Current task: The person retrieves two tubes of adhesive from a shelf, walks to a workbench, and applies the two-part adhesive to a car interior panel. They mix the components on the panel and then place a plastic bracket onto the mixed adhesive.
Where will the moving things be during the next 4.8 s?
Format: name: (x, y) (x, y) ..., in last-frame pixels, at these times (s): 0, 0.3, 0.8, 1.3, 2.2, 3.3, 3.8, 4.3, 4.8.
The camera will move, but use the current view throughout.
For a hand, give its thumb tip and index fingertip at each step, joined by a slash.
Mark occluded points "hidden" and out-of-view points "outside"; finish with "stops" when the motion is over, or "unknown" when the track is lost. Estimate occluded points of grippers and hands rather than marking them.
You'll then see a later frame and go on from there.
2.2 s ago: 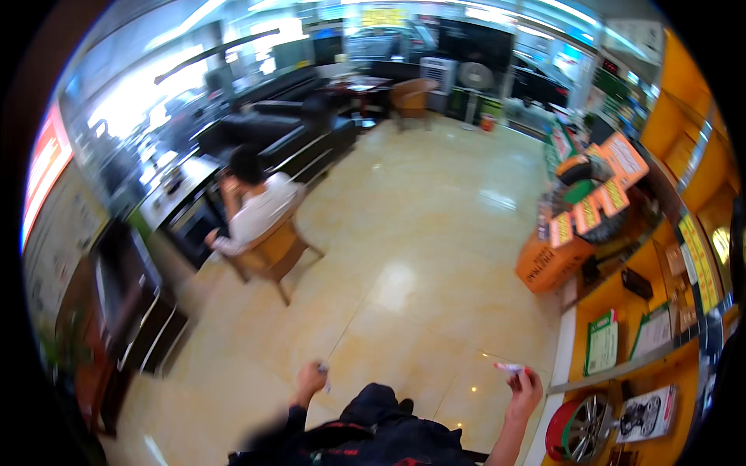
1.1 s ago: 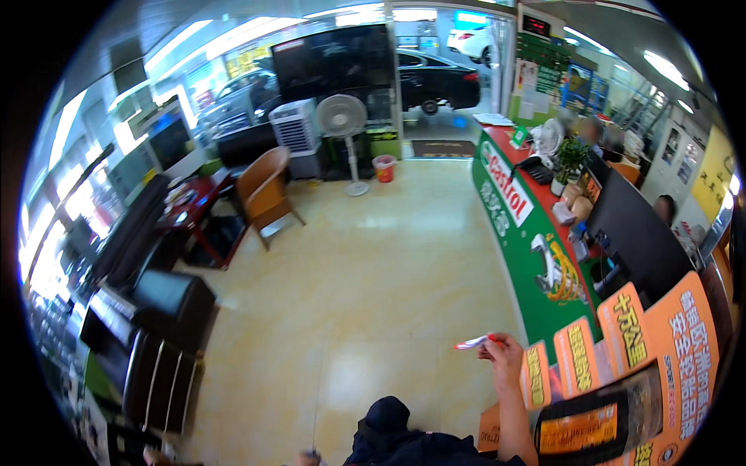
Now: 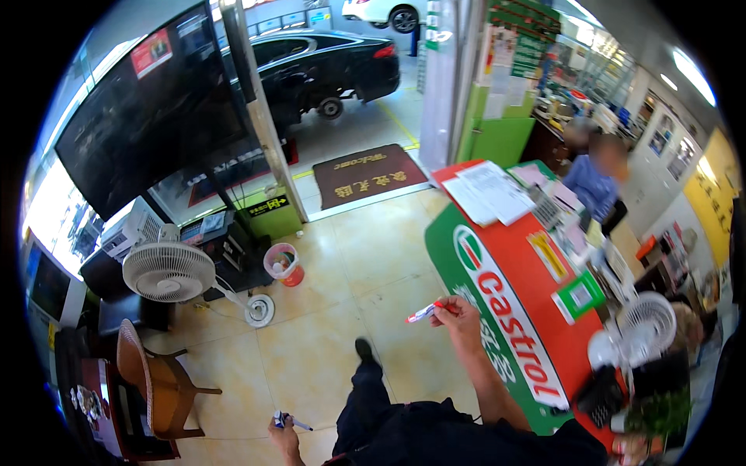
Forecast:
red and white adhesive tube: (424, 312) (391, 178) (390, 93) (391, 63) (437, 53) (423, 39) (394, 32) (367, 32) (344, 33)
blue and white adhesive tube: (300, 424) (286, 254) (307, 144) (334, 86) (410, 60) (407, 39) (378, 36) (355, 37) (332, 39)
blue and white adhesive box: (280, 419) (269, 249) (296, 138) (327, 85) (409, 60) (405, 39) (375, 36) (353, 37) (329, 40)
left hand: (287, 417)/(285, 415) (278, 248)/(277, 249) (301, 136)/(301, 133) (331, 84)/(331, 84) (411, 61)/(411, 61) (406, 39)/(405, 39) (376, 36)/(375, 35) (353, 37)/(352, 37) (330, 39)/(329, 39)
right hand: (437, 307)/(437, 304) (402, 189)/(402, 189) (396, 103)/(396, 105) (399, 71)/(399, 72) (443, 58)/(443, 58) (427, 41)/(427, 42) (397, 34)/(397, 34) (370, 33)/(370, 33) (346, 35)/(346, 35)

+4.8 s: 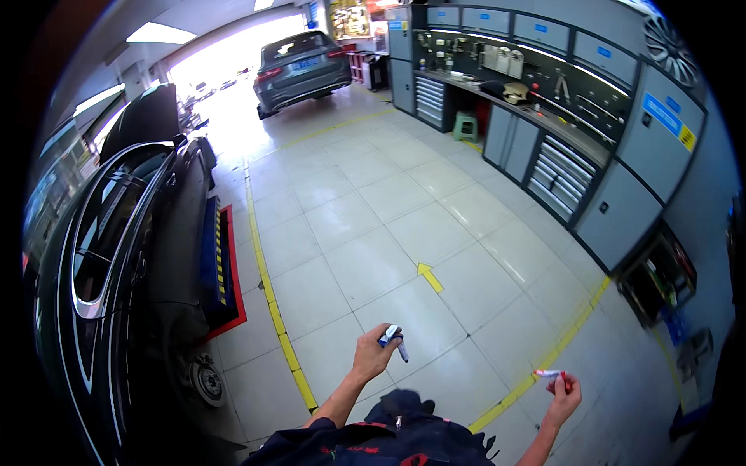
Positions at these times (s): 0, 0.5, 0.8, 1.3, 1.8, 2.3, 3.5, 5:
red and white adhesive tube: (550, 374) (565, 240) (565, 221) (538, 129) stops
blue and white adhesive tube: (402, 349) (468, 215) (496, 151) (486, 127) (504, 100) (531, 110) (539, 118) (539, 118)
blue and white adhesive box: (388, 336) (452, 206) (487, 147) (475, 124) (494, 97) (526, 107) (533, 116) (533, 116)
small blue tube cap: hidden hidden hidden (489, 131) (509, 103) hidden hidden hidden
left hand: (401, 339)/(398, 331) (463, 206)/(462, 203) (493, 149)/(492, 147) (481, 125)/(479, 124) (500, 99)/(499, 98) (527, 107)/(526, 107) (505, 103)/(504, 106) (493, 111)/(493, 114)
right hand: (562, 377)/(562, 376) (573, 230)/(575, 229) (571, 213)/(572, 214) (541, 123)/(542, 123) (543, 116)/(544, 117) (538, 123)/(538, 121) (518, 103)/(518, 106) (525, 106)/(525, 108)

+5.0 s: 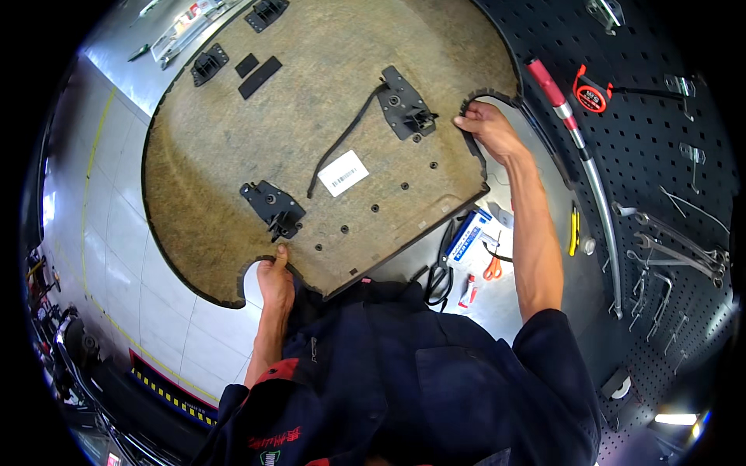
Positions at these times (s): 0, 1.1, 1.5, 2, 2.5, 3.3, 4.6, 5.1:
tan and black car interior panel: (321, 134) (320, 145) (320, 146) (321, 146) (319, 148) (317, 142) (327, 127) (233, 86)
black plastic bracket: (274, 209) (278, 208) (278, 207) (280, 206) (279, 206) (284, 200) (278, 197) (287, 198)
left hand: (281, 246)/(283, 240) (276, 239)/(281, 234) (278, 239)/(283, 235) (280, 238)/(284, 234) (281, 237)/(284, 233) (285, 231)/(286, 222) (249, 229)/(263, 207) (177, 263)/(193, 227)
right hand: (451, 116)/(449, 111) (439, 121)/(439, 125) (439, 119)/(439, 124) (440, 118)/(444, 129) (438, 120)/(446, 128) (434, 113)/(448, 114) (338, 224)/(318, 221) (259, 269)/(242, 238)

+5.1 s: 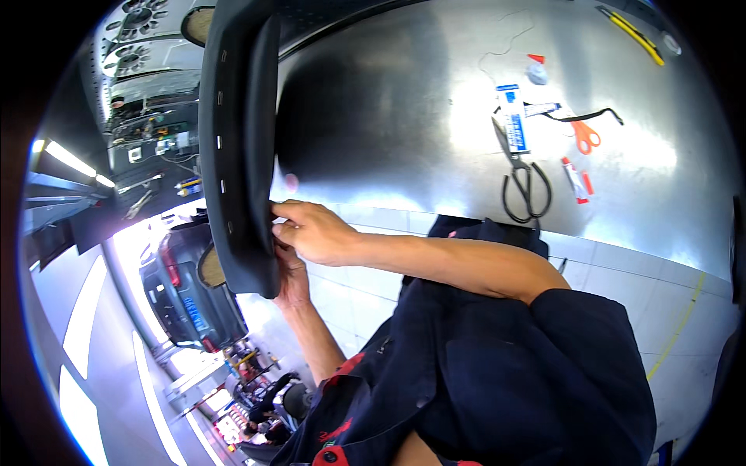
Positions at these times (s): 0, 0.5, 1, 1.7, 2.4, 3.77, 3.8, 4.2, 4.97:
blue and white adhesive tube: (541, 110) (541, 110) (541, 110) (536, 108) (398, 222) (416, 212) (415, 210) (411, 200) (409, 193)
tan and black car interior panel: (237, 146) (290, 131) (359, 126) (359, 134) stops
black plastic bracket: (328, 183) (344, 182) (358, 181) (363, 181) (363, 181) (384, 178) stops
small blue tube cap: (557, 107) (557, 107) (557, 107) (506, 149) (429, 213) hidden hidden hidden hidden
left hand: (253, 254)/(258, 228) (297, 242)/(301, 223) (379, 210)/(384, 195) (425, 236)/(431, 237) (409, 239)/(397, 208) (382, 192)/(388, 172) stops
right hand: (279, 229)/(270, 215) (322, 181)/(320, 161) (433, 170)/(428, 172) (560, 112)/(554, 99) (442, 216)/(436, 196) (460, 227)/(468, 219) (460, 226)/(467, 218) (456, 215)/(464, 207) (455, 208)/(462, 200)

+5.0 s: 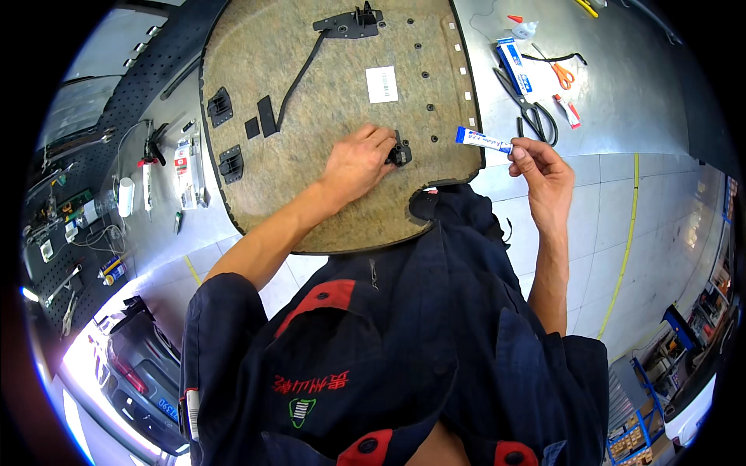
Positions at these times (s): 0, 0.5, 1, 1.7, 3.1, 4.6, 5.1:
blue and white adhesive tube: (484, 140) (492, 141) (487, 137) (490, 133) (479, 134) (525, 138) (359, 163)
black plastic bracket: (393, 150) (392, 150) (386, 151) (391, 149) (351, 94) stops
left hand: (387, 168)/(393, 143) (385, 164)/(393, 141) (377, 173)/(382, 129) (392, 164)/(387, 136) (339, 65)/(333, 62) (534, 142)/(534, 143) (366, 170)/(355, 171)
right hand: (517, 149)/(513, 142) (523, 152)/(520, 144) (517, 150)/(514, 142) (520, 145)/(517, 136) (513, 139)/(508, 131) (570, 99)/(568, 92) (560, 98)/(564, 86)

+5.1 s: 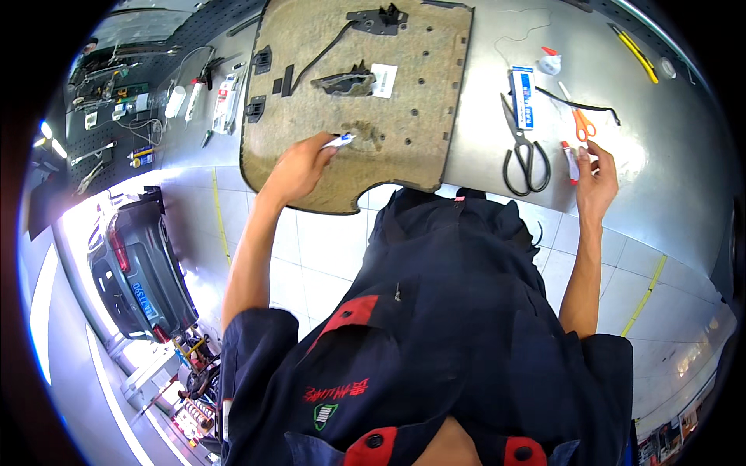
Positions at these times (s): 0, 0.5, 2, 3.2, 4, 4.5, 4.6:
blue and white adhesive tube: (339, 141) (361, 130) (357, 138) (358, 139) (359, 140) (346, 146) (344, 143)
left hand: (336, 148)/(331, 147) (354, 133)/(347, 135) (350, 142)/(344, 143) (353, 143)/(345, 146) (351, 145)/(346, 147) (335, 153)/(343, 154) (338, 152)/(346, 153)
right hand: (578, 150)/(589, 141) (555, 149)/(563, 145) (559, 147)/(564, 140) (564, 151)/(569, 146) stops

